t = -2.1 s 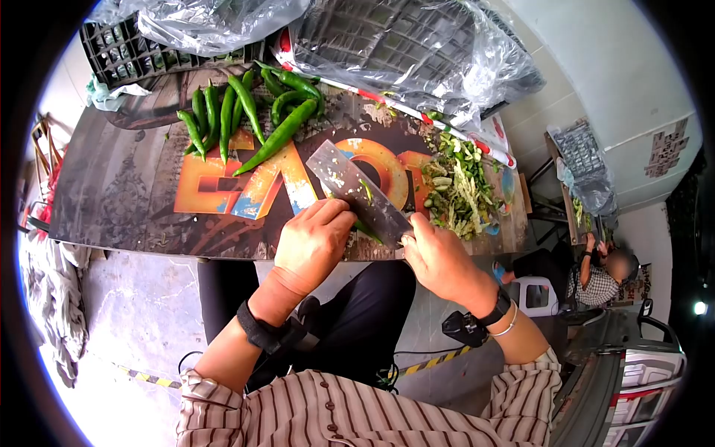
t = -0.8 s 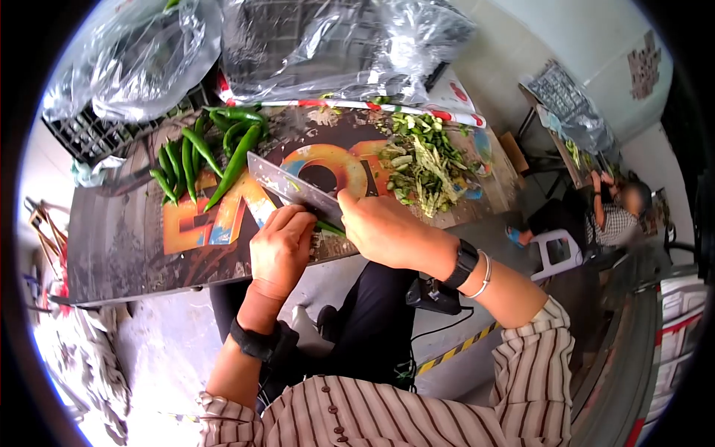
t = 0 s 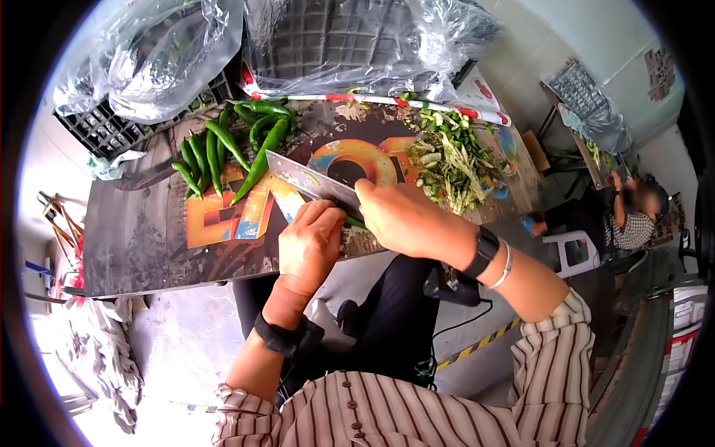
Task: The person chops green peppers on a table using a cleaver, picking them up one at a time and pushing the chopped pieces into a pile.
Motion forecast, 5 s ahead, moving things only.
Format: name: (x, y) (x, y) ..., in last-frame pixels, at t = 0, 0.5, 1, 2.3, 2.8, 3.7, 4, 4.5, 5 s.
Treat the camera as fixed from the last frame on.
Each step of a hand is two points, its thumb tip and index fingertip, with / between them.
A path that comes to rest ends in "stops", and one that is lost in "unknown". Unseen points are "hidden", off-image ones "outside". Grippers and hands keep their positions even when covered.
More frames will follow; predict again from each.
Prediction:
cleaver with red-brown handle: (320, 187) (383, 220) (449, 245) (435, 252) (390, 210) (378, 211) (378, 210) (373, 221) (343, 198)
split green pepper: (349, 220) (355, 222) (361, 225) (354, 227) (357, 228) stops
left hand: (338, 218)/(341, 214) (339, 217)/(340, 214) (337, 222)/(350, 198) (339, 230)/(344, 219) (339, 225)/(343, 216) (344, 229)/(344, 222) stops
right hand: (370, 209)/(375, 203) (426, 240)/(435, 235) (481, 275)/(493, 271) (453, 284)/(459, 283) (421, 250)/(426, 242) (413, 246)/(422, 236) (414, 244)/(426, 238) (410, 252)/(421, 244) (376, 233)/(390, 225)

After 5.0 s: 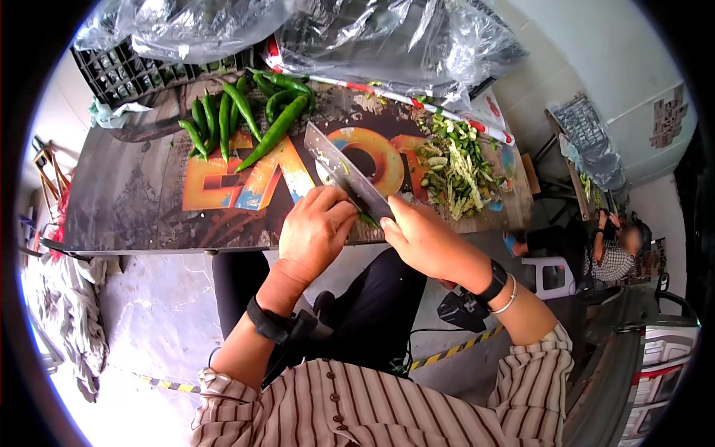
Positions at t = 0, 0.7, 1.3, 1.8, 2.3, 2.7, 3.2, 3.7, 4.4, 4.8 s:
cleaver with red-brown handle: (355, 183) (375, 204) (360, 168) (359, 197) (359, 160) (361, 181) (352, 192) (333, 172) (357, 172) (344, 182)
split green pepper: (364, 219) (363, 217) (360, 217) (354, 218) (348, 219) (356, 218) (346, 216) stops
left hand: (353, 215)/(352, 209) (352, 214)/(350, 212) (348, 217)/(350, 212) (347, 216)/(348, 213) (339, 216)/(346, 210) (349, 213)/(352, 208) (336, 212)/(338, 200) (334, 211)/(336, 201) stops
right hand: (383, 222)/(397, 216) (407, 243)/(420, 237) (384, 204)/(397, 203) (389, 234)/(401, 228) (378, 192)/(393, 196) (389, 218)/(401, 219) (383, 226)/(392, 219) (363, 208)/(377, 204) (382, 207)/(390, 211) (373, 220)/(384, 218)

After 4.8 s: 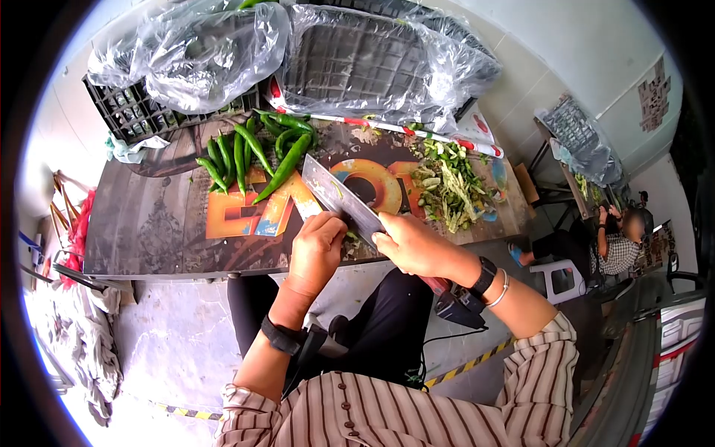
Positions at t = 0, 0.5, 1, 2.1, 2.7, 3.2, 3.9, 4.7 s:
cleaver with red-brown handle: (349, 207) (330, 186) (400, 176) (419, 201) (445, 204) (446, 229) (468, 203) (406, 187)
split green pepper: (351, 238) (353, 237) (371, 225) (403, 207) (413, 202) (411, 207) (440, 190) hidden
left hand: (340, 231)/(342, 228) (339, 228)/(342, 227) (343, 229)/(344, 228) (344, 227)/(338, 231) (390, 204)/(399, 194) (382, 193)/(382, 186) (322, 219)/(322, 214) (325, 249)/(326, 237)
right hand: (375, 237)/(385, 235) (353, 211)/(361, 215) (417, 201)/(417, 208) (439, 226)/(447, 230) (460, 232)/(460, 239) (462, 254)/(467, 263) (476, 221)/(474, 225) (416, 202)/(415, 208)

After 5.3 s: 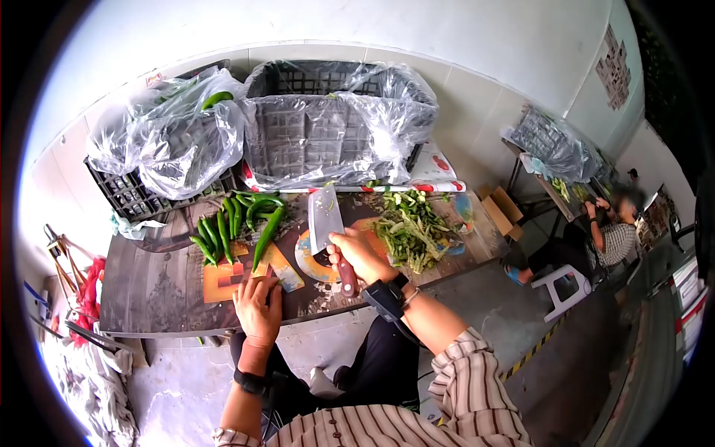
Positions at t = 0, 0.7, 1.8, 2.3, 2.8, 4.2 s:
cleaver with red-brown handle: (327, 223) (416, 235) (447, 283) (458, 296) (460, 282) (467, 237)
left hand: (277, 286)/(274, 281) (278, 289)/(276, 284) (343, 280)/(344, 257) (393, 253)/(395, 231) (357, 241)/(359, 238) (371, 228)/(368, 224)
right hand: (328, 233)/(330, 237) (418, 251)/(419, 256) (447, 305)/(446, 311) (458, 319)/(456, 324) (462, 305)/(458, 309) (466, 243)/(464, 248)

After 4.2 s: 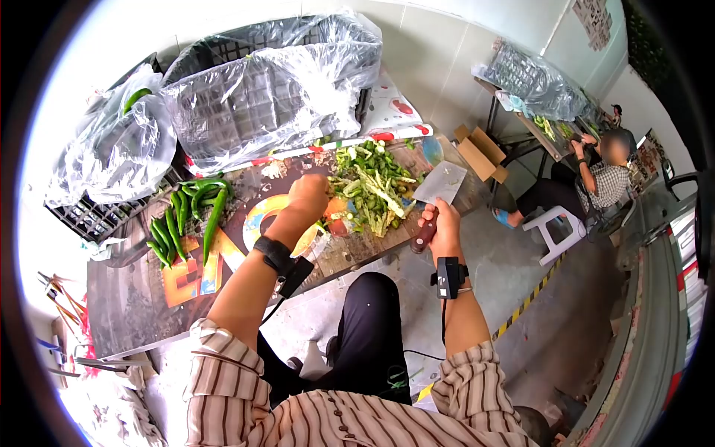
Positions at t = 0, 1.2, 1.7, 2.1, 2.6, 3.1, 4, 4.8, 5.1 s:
cleaver with red-brown handle: (438, 188) (437, 187) (437, 187) (437, 188) (437, 187) (437, 187) (436, 188) (300, 258) (366, 219)
left hand: (325, 192)/(322, 188) (302, 226)/(314, 212) (311, 213)/(315, 203) (310, 209)/(307, 208) (303, 204)/(302, 201) (319, 207)/(315, 202) (208, 216)/(207, 210) (192, 279)/(194, 289) (194, 280)/(197, 292)
right hand: (437, 194)/(435, 200) (436, 195)/(436, 200) (437, 195)/(436, 201) (435, 194)/(434, 200) (435, 195)/(434, 199) (436, 195)/(435, 200) (435, 194)/(435, 199) (319, 283)/(324, 284) (380, 238)/(386, 242)

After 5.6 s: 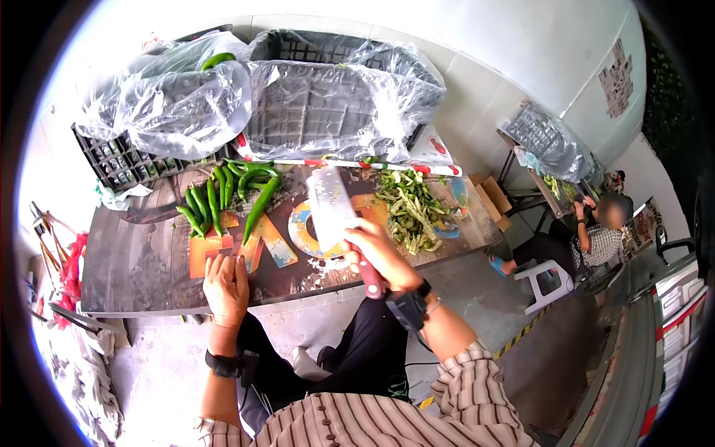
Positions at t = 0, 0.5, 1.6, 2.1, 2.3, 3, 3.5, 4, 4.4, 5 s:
cleaver with red-brown handle: (334, 216) (379, 214) (374, 215) (370, 209) (361, 213) (352, 208) (354, 214) (360, 220) (402, 205) (356, 228)
large green pepper: (258, 208) (258, 208) (276, 209) (329, 237) (330, 237) (329, 237) (330, 240) (328, 240) (328, 247) (323, 246)
left hand: (236, 255)/(233, 269) (237, 255)/(233, 273) (278, 210)/(283, 194) (330, 248)/(345, 232) (329, 248)/(344, 233) (327, 251)/(342, 234) (326, 250)/(343, 235) (329, 251)/(345, 235) (335, 263)/(354, 248) (343, 265)/(343, 253)
right hand: (344, 229)/(343, 232) (387, 227)/(385, 230) (377, 230)/(375, 233) (382, 223)/(380, 224) (373, 228)/(372, 228) (365, 225)/(362, 224) (367, 230)/(368, 230) (374, 240)/(380, 244) (405, 222)/(408, 228) (384, 254)/(397, 258)

